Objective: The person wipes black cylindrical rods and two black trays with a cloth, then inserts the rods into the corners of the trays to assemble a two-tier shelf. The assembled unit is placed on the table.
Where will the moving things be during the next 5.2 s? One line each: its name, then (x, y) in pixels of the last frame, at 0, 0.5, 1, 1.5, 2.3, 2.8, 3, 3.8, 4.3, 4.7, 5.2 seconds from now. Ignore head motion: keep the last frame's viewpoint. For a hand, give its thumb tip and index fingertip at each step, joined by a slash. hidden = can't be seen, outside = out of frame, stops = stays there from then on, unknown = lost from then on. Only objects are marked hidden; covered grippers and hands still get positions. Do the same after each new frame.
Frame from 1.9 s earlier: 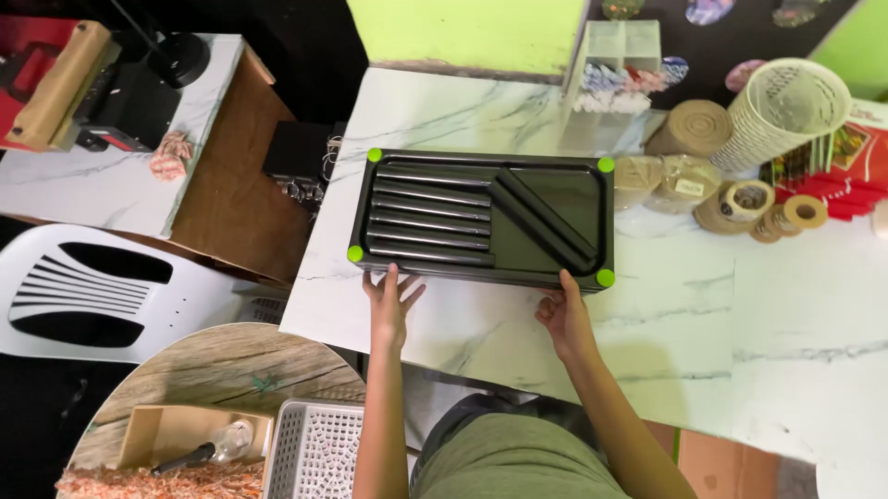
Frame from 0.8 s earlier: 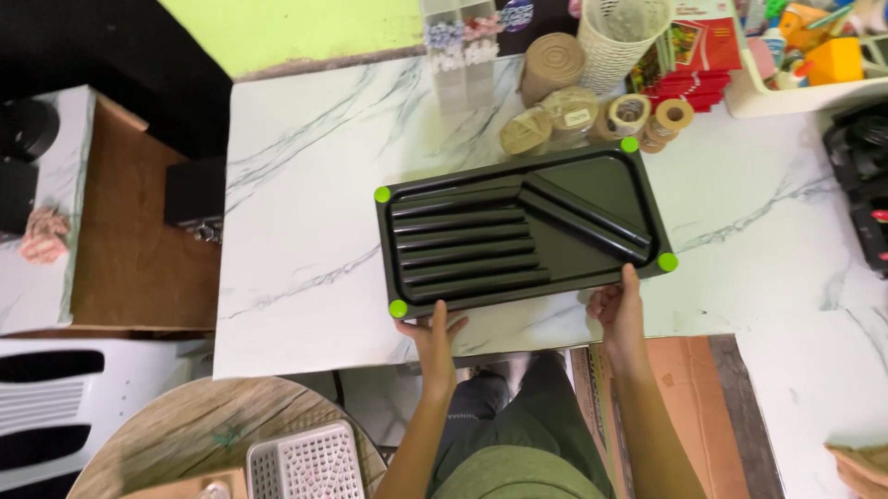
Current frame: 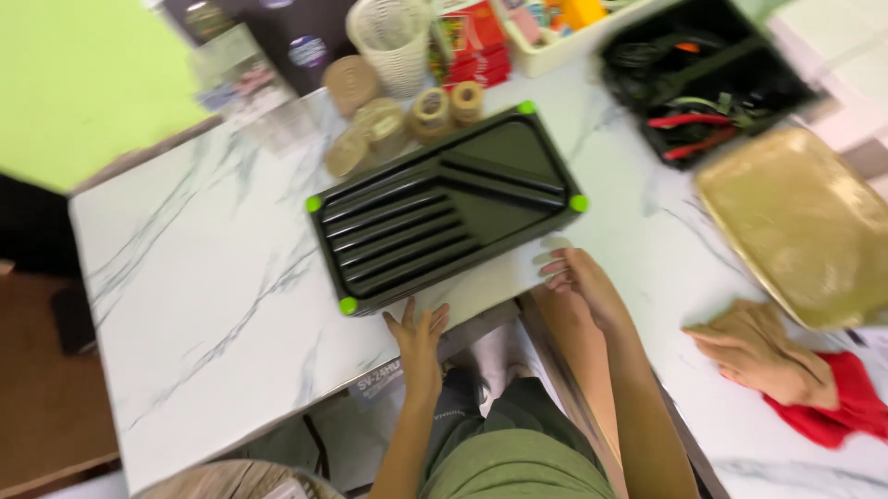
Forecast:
tan cloth: (760, 355) (749, 360) (679, 349) (644, 330) (666, 343) (655, 340) (662, 348) (503, 288) (455, 232) (442, 198) (403, 176)
red cloth: (835, 402) (835, 402) (835, 402) (781, 392) (818, 421) (795, 408) stops
black rod: (380, 197) (380, 197) (380, 197) (380, 197) (380, 197) (380, 197) (380, 197) (380, 197) (380, 197) (360, 193) (384, 151)
left hand: (423, 311)/(380, 310) (610, 331)/(619, 315) (668, 356)/(667, 321) (650, 329)/(654, 314) (684, 363)/(685, 321) (657, 359)/(666, 316) (647, 345)/(646, 302) (497, 297)/(488, 263) (354, 218)/(349, 198) (349, 211)/(344, 193) (359, 193)/(350, 174)
right hand: (572, 249)/(553, 255) (699, 368)/(726, 330) (723, 370)/(729, 351) (741, 409)/(752, 366) (744, 387)/(774, 362) (692, 364)/(716, 334) (711, 357)/(740, 336) (537, 280)/(501, 270) (482, 215)/(447, 206) (464, 175)/(432, 166) (391, 192)/(394, 165)

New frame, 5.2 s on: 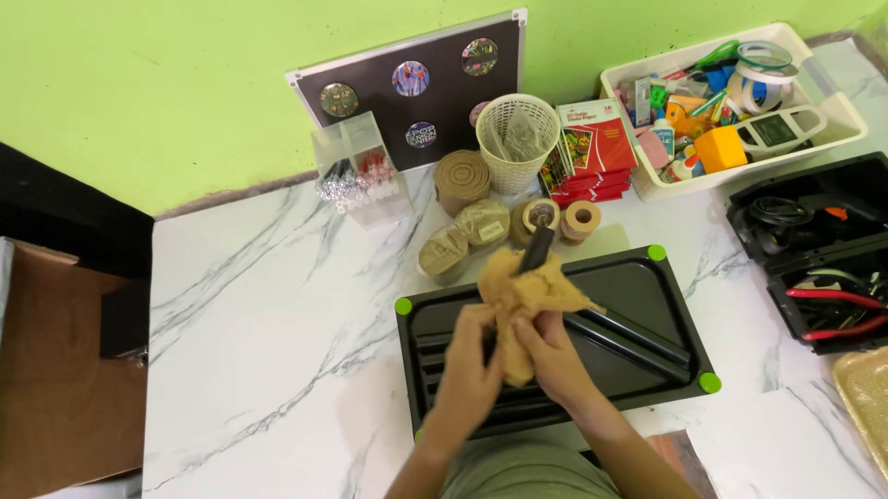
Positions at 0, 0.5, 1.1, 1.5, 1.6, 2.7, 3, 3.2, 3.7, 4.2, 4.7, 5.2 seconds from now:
tan cloth: (527, 297) (612, 244) (533, 315) (589, 351) (607, 352) (784, 466) (761, 497) outside (750, 498) (756, 464) (810, 480) (825, 490)
gold tray: (866, 402) (866, 402) (866, 402) (866, 402) (866, 402) (885, 460) (854, 472) (837, 472) outside stops
black rod: (524, 277) (578, 343) (541, 262) (582, 294) (580, 302) (799, 437) (817, 434) (827, 420) (871, 434) (869, 447) (869, 447) (873, 469)
left hand: (506, 337)/(498, 311) (561, 427)/(557, 334) (544, 364)/(508, 289) (591, 398)/(575, 305) (593, 368)/(585, 313) (806, 471)/(790, 447) (828, 453)/(820, 424) (827, 445)/(819, 416) (828, 445)/(826, 416) (748, 452)/(757, 434) (812, 480)/(827, 454) (796, 468)/(791, 457)
right hand: (521, 322)/(525, 288) (653, 224)/(626, 206) (543, 307)/(531, 287) (608, 334)/(583, 316) (621, 342)/(604, 322) (797, 477)/(824, 473) outside outside outside (785, 452)/(747, 423) (855, 483)/(832, 460) (831, 480)/(831, 495)

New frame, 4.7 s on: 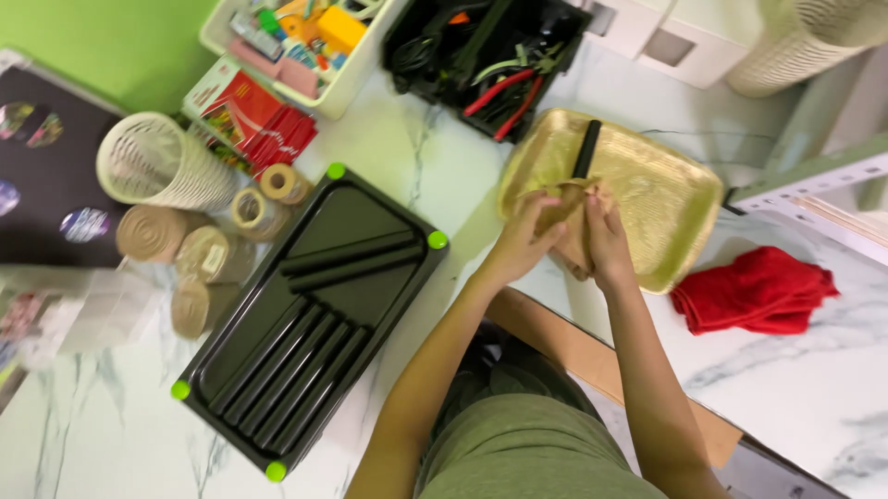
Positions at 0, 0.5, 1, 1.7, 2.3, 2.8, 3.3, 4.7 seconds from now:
tan cloth: (572, 225) (590, 219) (488, 239) (424, 225) (353, 190) (341, 270) (455, 244) (459, 225)
black rod: (580, 169) (596, 180) (599, 206) stops
black rod: (347, 254) (347, 254) (347, 254) (300, 241) (326, 289) (295, 244) (384, 234) (470, 241)
left hand: (563, 228)/(559, 200) (562, 223)/(565, 213) (374, 248)/(368, 222) (319, 265)/(302, 252) (378, 300)/(337, 267) (321, 325)/(279, 299) (423, 235)/(396, 206) (378, 291)/(368, 255)
right hand: (598, 198)/(584, 192) (583, 211)/(599, 217) (510, 227)/(495, 212) (475, 264)/(437, 218) (344, 161)/(339, 149) (345, 271)/(337, 256) (446, 226)/(433, 228) (475, 204)/(461, 192)

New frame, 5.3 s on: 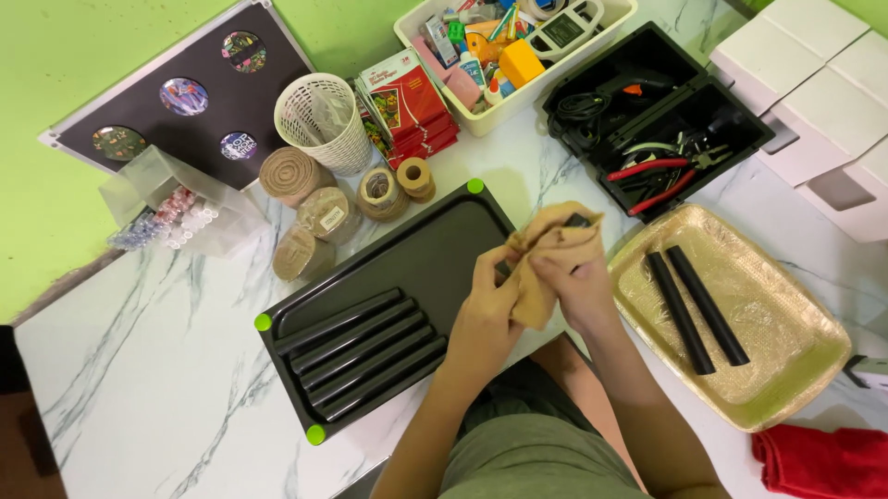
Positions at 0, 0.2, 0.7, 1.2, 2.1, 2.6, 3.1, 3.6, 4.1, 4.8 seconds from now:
tan cloth: (549, 258) (586, 226) (545, 292) (615, 344) (698, 331) (521, 330) (484, 330) (509, 319) (501, 279) (543, 310)
black rod: (680, 313) (680, 313) (680, 313) (612, 285) (697, 319) stops
black rod: (538, 247) (557, 274) (570, 225) (710, 308) stops
black rod: (340, 320) (340, 320) (340, 320) (340, 320) (340, 320) (340, 320) (358, 310) (394, 282) (492, 278) (554, 289)
black rod: (352, 334) (352, 334) (352, 334) (352, 334) (352, 334) (352, 334) (361, 329) (375, 322) stops
black rod: (364, 349) (364, 349) (364, 349) (364, 349) (364, 349) (364, 349) (372, 348) (390, 344) stops
black rod: (372, 365) (372, 365) (372, 365) (372, 365) (372, 365) (372, 365) (385, 359) (403, 362) stops
black rod: (386, 378) (386, 378) (386, 378) (386, 378) (386, 378) (386, 378) (409, 362) (432, 353) stops
left hand: (521, 307)/(523, 275) (548, 324)/(540, 272) (535, 314)/(513, 265) (596, 294)/(579, 263) (640, 323)/(626, 283) (427, 341)/(417, 313) (430, 343)/(363, 305) (400, 288)/(385, 270) (491, 317)/(474, 291) (506, 345)/(488, 311)
right hand: (535, 260)/(542, 226) (590, 191)/(575, 195) (543, 269)/(542, 254) (618, 302)/(590, 313) (703, 314)/(701, 303) (514, 313)/(502, 294) (471, 318)/(463, 313) (502, 301)/(488, 292) (524, 263)/(485, 248) (547, 271)/(533, 289)

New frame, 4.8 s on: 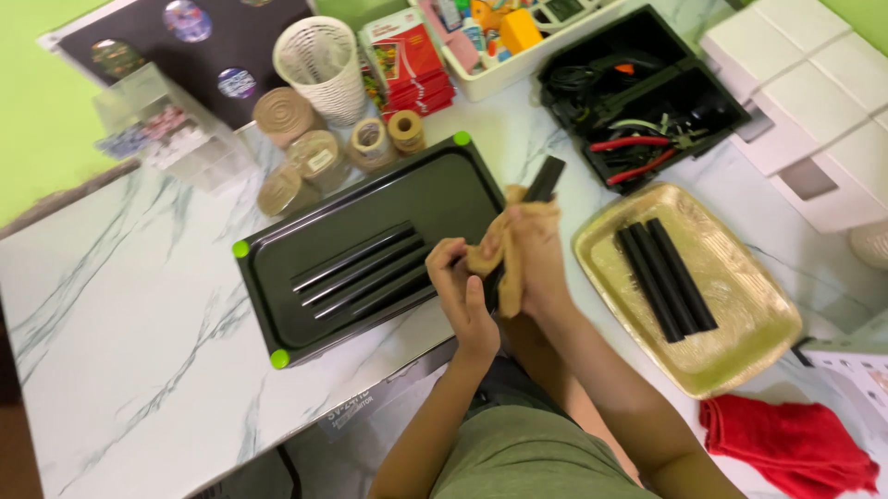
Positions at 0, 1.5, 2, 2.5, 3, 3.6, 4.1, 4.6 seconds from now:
tan cloth: (513, 247) (644, 282) (520, 266) (495, 244) (499, 237) (558, 230) (571, 281) (655, 288)
black rod: (524, 222) (643, 240) (650, 263) stops
black rod: (352, 256) (352, 256) (352, 256) (367, 254) (472, 239) (543, 264) (606, 216) (611, 255)
left hand: (474, 273)/(461, 242) (608, 272)/(607, 237) (421, 252)/(417, 229) (372, 258)/(361, 235) (463, 265)/(450, 237) (528, 303)/(522, 273) (562, 265)/(546, 227) (613, 240)/(580, 198)
right hand: (521, 208)/(507, 228) (651, 272)/(655, 257) (539, 238)/(517, 226) (539, 214)/(510, 202) (521, 247)/(498, 222) (582, 186)/(553, 193) (586, 253)/(567, 239) (658, 266)/(653, 274)

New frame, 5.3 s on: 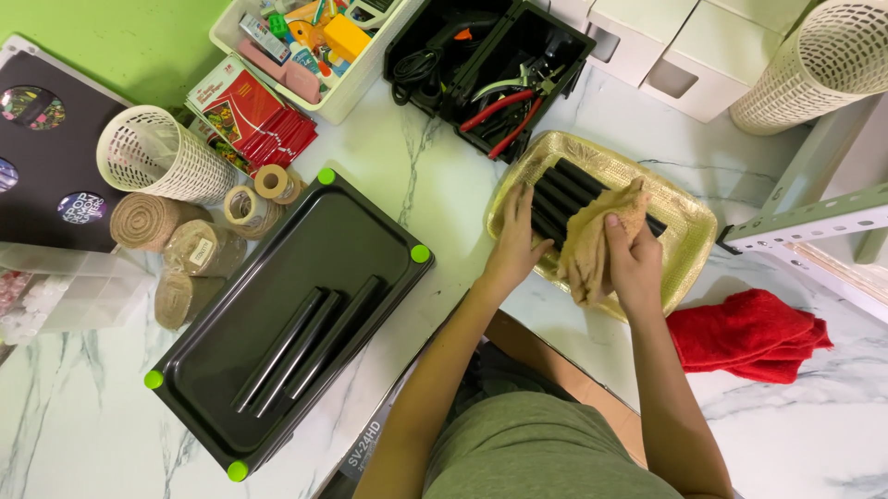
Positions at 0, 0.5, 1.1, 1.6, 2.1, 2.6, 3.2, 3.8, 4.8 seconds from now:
tan cloth: (602, 238) (511, 262) (431, 272) (440, 258) (437, 254) (474, 220) (509, 274) (590, 244) (450, 282)
black rod: (551, 230) (558, 262) stops
black rod: (336, 338) (336, 338) (343, 340) (346, 311) (431, 284) (479, 293) (499, 199) (550, 238) (546, 258)
left hand: (549, 242)/(528, 186) (419, 272)/(405, 245) (352, 343)/(337, 329) (354, 318)/(334, 308) (445, 322)/(413, 291) (483, 365)/(459, 310) (512, 295)/(472, 232) (558, 293)/(557, 237) (335, 319)/(324, 292)
right hand: (611, 218)/(606, 217) (525, 222)/(498, 225) (460, 235)/(427, 232) (477, 229)/(437, 217) (438, 233)/(425, 222) (501, 175)/(469, 165) (516, 257)/(499, 254) (587, 252)/(602, 249) (464, 245)/(447, 226)

